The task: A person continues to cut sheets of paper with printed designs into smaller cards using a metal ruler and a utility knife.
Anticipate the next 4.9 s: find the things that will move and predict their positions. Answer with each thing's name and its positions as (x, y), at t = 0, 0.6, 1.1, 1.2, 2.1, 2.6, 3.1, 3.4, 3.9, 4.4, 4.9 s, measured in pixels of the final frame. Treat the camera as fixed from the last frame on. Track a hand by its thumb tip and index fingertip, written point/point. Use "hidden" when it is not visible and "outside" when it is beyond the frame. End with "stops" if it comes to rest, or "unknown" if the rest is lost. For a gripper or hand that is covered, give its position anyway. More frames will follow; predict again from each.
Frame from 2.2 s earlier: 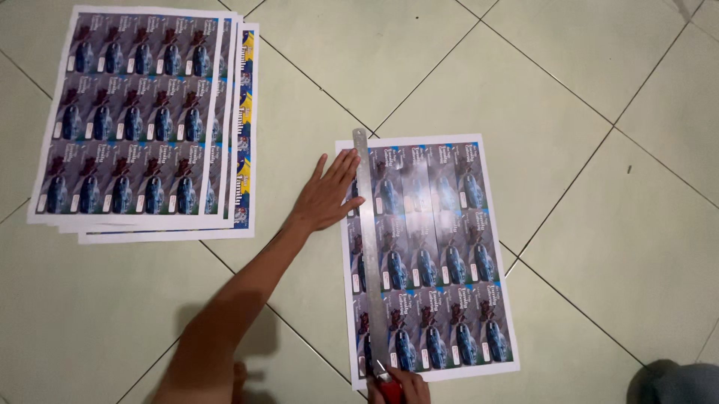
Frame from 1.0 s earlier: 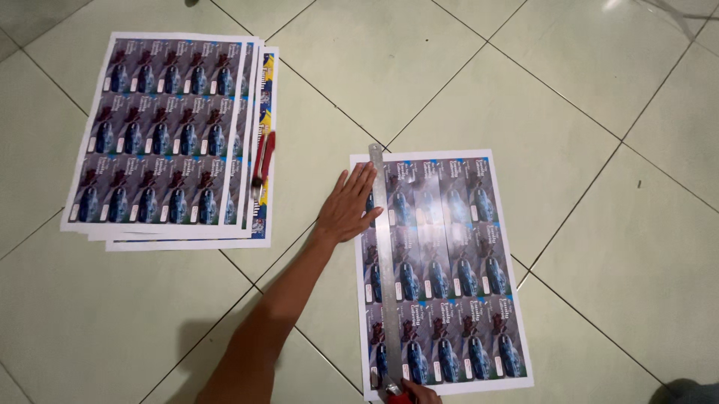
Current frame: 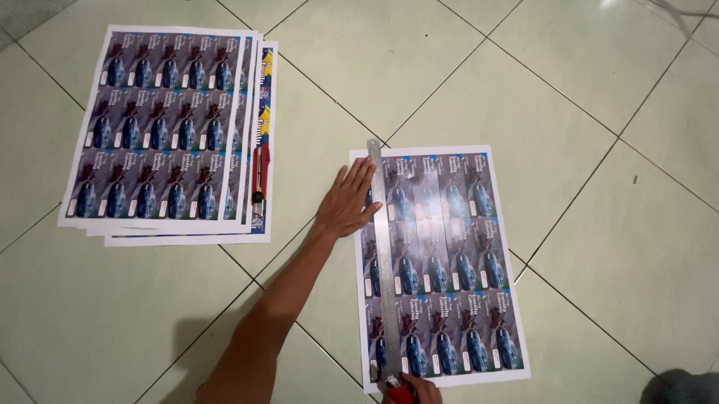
red utility knife: (398, 392) (399, 392) (399, 394) (399, 394) outside (401, 403) (401, 403) (401, 402) outside (435, 400) (419, 402)
right hand: (387, 402)/(405, 374) (388, 403)/(405, 378) outside/(404, 377) outside/(405, 381) outside/(402, 396) outside/(402, 394) outside/(402, 394) outside/(402, 395) outside (413, 401)/(427, 395) (386, 402)/outside

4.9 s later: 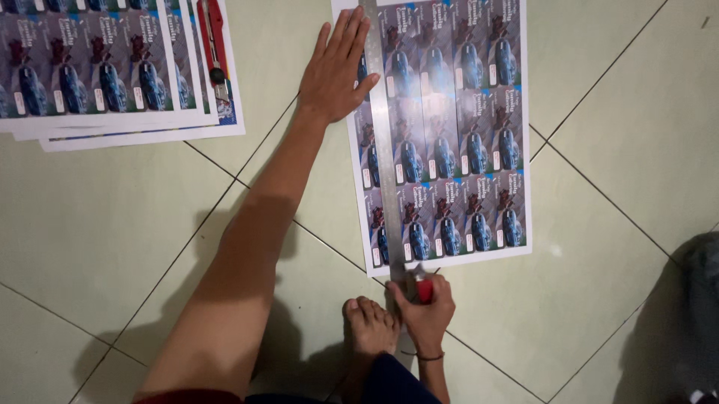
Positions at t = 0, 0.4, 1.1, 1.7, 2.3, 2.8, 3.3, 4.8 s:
long metal ruler: (383, 140) (385, 145) (385, 146) (385, 147) (384, 141) (385, 144) (384, 146) (392, 161)
red utility knife: (424, 288) (414, 291) (415, 293) (415, 292) (434, 280) (434, 275) (414, 233) (418, 70)
left hand: (380, 79)/(369, 27) (380, 81)/(370, 27) (379, 82)/(370, 28) (381, 82)/(371, 29) (380, 80)/(370, 28) (381, 81)/(370, 30) (380, 79)/(369, 25) (389, 128)/(376, 31)
right hand: (391, 290)/(419, 293) (377, 302)/(391, 291) (393, 293)/(410, 286) (393, 292)/(411, 286) (407, 281)/(422, 275) (406, 282)/(423, 276) (400, 238)/(413, 238) (424, 41)/(406, 77)

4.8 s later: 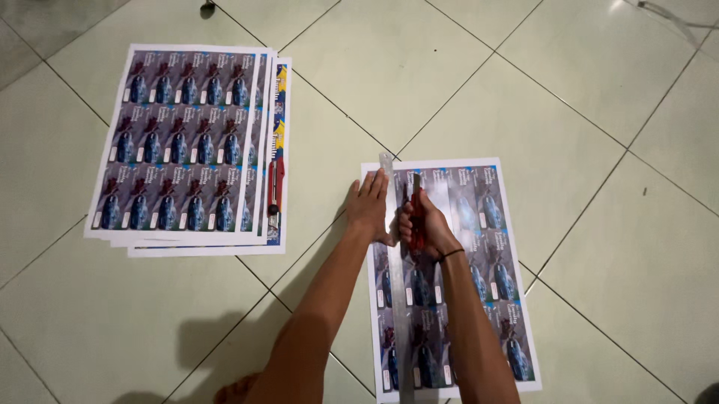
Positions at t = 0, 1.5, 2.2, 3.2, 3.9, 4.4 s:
long metal ruler: (397, 281) (396, 274) (393, 276) (392, 264) (392, 259) (393, 273)
red utility knife: (417, 213) (395, 199) (401, 286) (409, 395) outside (397, 199)
left hand: (394, 253)/(387, 184) (385, 240)/(387, 183) (393, 251)/(385, 182) (391, 251)/(385, 182) (391, 251)/(384, 181) (385, 243)/(385, 181)
right hand: (421, 194)/(408, 218) (390, 185)/(393, 210) (400, 277)/(400, 304) (412, 397)/outside outside (400, 197)/(392, 224)

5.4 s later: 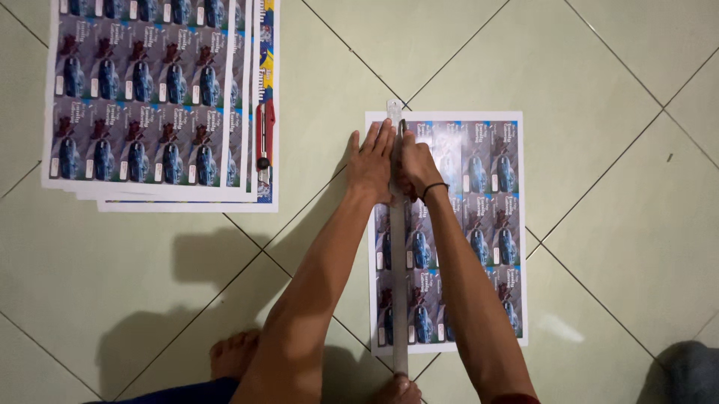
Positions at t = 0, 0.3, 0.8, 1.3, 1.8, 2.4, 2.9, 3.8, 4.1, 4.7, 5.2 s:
long metal ruler: (398, 236) (398, 236) (396, 225) (396, 221) (396, 222) (396, 225) (396, 229) (397, 239) (396, 241) (398, 220) (430, 240)
red utility knife: (403, 146) (405, 183) (406, 339) (407, 374) (408, 378) (412, 362) (408, 351) (420, 368) (414, 312) (408, 308) (452, 325)
left hand: (389, 205)/(395, 136) (388, 205)/(395, 136) (396, 214)/(394, 138) (394, 214)/(394, 137) (393, 213)/(393, 135) (395, 212)/(394, 134) (395, 214)/(394, 136) (396, 214)/(394, 138) (395, 216)/(392, 137) (398, 217)/(380, 133) (406, 198)/(383, 134)
right hand: (401, 137)/(397, 165) (399, 172)/(400, 199) (410, 340)/(410, 376) (410, 371)/(393, 403) (411, 378)/outside (416, 359)/(418, 396) (413, 354)/(410, 389) (422, 355)/(419, 391) (392, 324)/(411, 328) (397, 316)/(404, 325) (429, 330)/(456, 324)

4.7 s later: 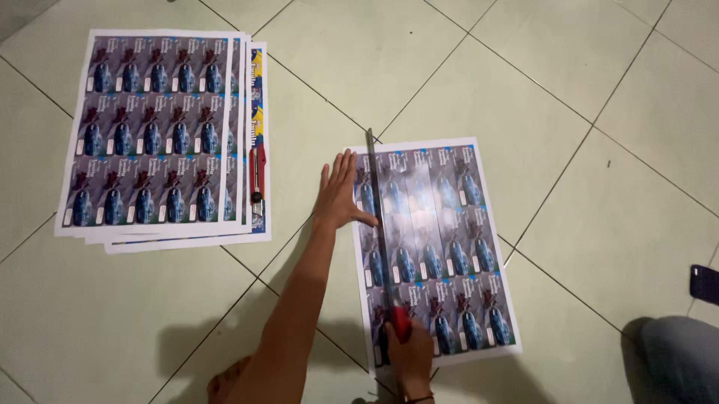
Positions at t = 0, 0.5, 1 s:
long metal ruler: (381, 238) (414, 256) (414, 255)
red utility knife: (400, 321) (445, 335) (443, 336)
left hand: (379, 232)/(355, 160) (384, 214)/(358, 161) (383, 207)/(358, 162)
right hand: (390, 330)/(398, 339) (422, 342)/(449, 336) (419, 343)/(440, 341)

